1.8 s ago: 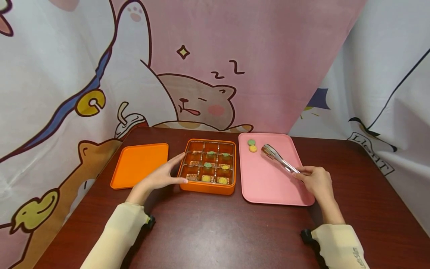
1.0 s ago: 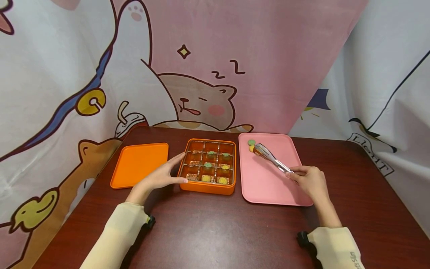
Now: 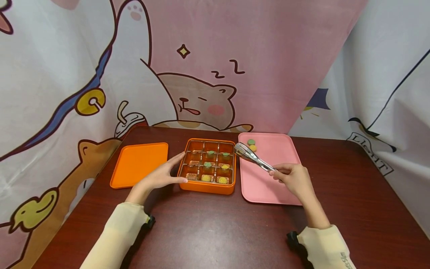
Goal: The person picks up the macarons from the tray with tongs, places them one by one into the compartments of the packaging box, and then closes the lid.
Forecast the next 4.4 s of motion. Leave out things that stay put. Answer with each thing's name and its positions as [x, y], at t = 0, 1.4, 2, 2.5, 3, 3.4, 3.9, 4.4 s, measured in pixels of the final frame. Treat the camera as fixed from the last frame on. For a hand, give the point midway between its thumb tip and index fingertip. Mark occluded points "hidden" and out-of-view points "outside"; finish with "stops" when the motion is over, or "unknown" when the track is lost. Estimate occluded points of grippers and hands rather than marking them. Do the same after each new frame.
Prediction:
metal tongs: [256, 159] [227, 165] [216, 170] [210, 171] [212, 169] [218, 165] [225, 161] [232, 159]
right hand: [277, 171] [249, 176] [239, 178] [233, 179] [234, 178] [240, 174] [247, 172] [253, 170]

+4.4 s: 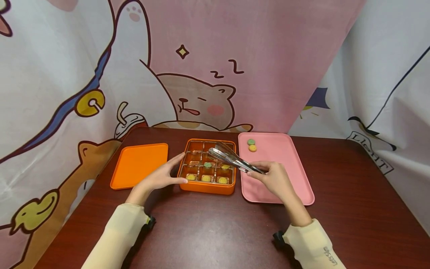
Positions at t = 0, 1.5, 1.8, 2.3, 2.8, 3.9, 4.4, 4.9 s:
metal tongs: [232, 159] [254, 156] [257, 156] [262, 154] [267, 153] [266, 157] [266, 157] [263, 155]
right hand: [253, 170] [271, 166] [275, 166] [279, 165] stops

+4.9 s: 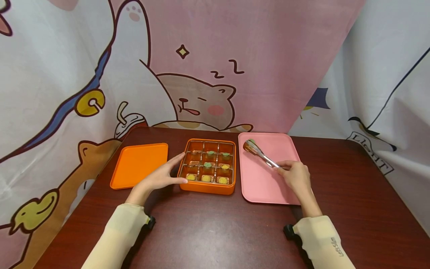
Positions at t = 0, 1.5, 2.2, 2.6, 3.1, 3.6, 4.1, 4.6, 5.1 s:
metal tongs: [263, 155] [240, 155] [221, 158] [216, 160] [214, 160] [223, 155] [237, 150] [248, 147] [254, 144]
right hand: [282, 166] [259, 166] [241, 168] [235, 168] [233, 168] [242, 164] [255, 161] [265, 157] [271, 155]

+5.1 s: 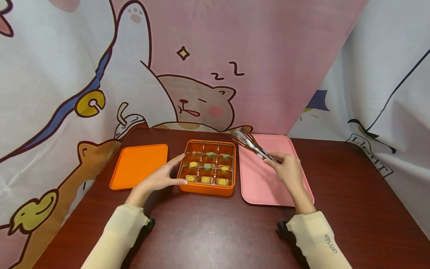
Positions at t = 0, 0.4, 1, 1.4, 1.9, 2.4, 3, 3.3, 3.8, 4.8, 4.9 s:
metal tongs: [254, 146] [258, 146] [261, 148] [263, 151] [265, 152] [265, 152] [259, 152] [255, 151] [243, 147] [218, 151] [217, 150]
green macaron: hidden hidden hidden hidden [253, 143] [251, 143] [241, 141] [236, 140] [227, 138] [200, 145] [198, 145]
right hand: [271, 157] [274, 157] [276, 157] [278, 159] [280, 161] [280, 160] [276, 162] [272, 161] [260, 158] [235, 158] [234, 158]

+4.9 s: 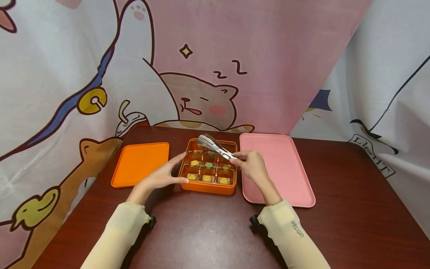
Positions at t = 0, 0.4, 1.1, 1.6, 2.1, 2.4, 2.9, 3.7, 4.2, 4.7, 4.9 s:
metal tongs: [218, 149] [218, 149] [228, 149] [242, 152] [264, 155] [282, 159] [304, 172] [318, 189] [321, 193] [324, 195] [324, 195]
right hand: [236, 157] [234, 158] [246, 160] [261, 164] [284, 167] [304, 172] [327, 186] [337, 201] [339, 197] [337, 190] [335, 187]

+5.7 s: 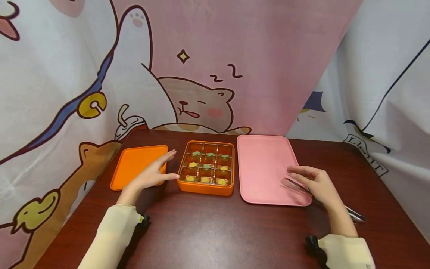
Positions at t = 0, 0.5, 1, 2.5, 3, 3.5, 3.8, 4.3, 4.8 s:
orange square lid: [139, 167] [139, 167] [139, 167] [141, 174] [138, 170] [142, 161] [151, 156] [172, 150] [189, 144]
left hand: [182, 163] [165, 160] [141, 160] [117, 180] [114, 177] [119, 167] [127, 162] [149, 156] [165, 151]
right hand: [295, 173] [253, 165] [215, 164] [165, 191] [165, 186] [173, 178] [183, 173] [204, 167] [222, 162]

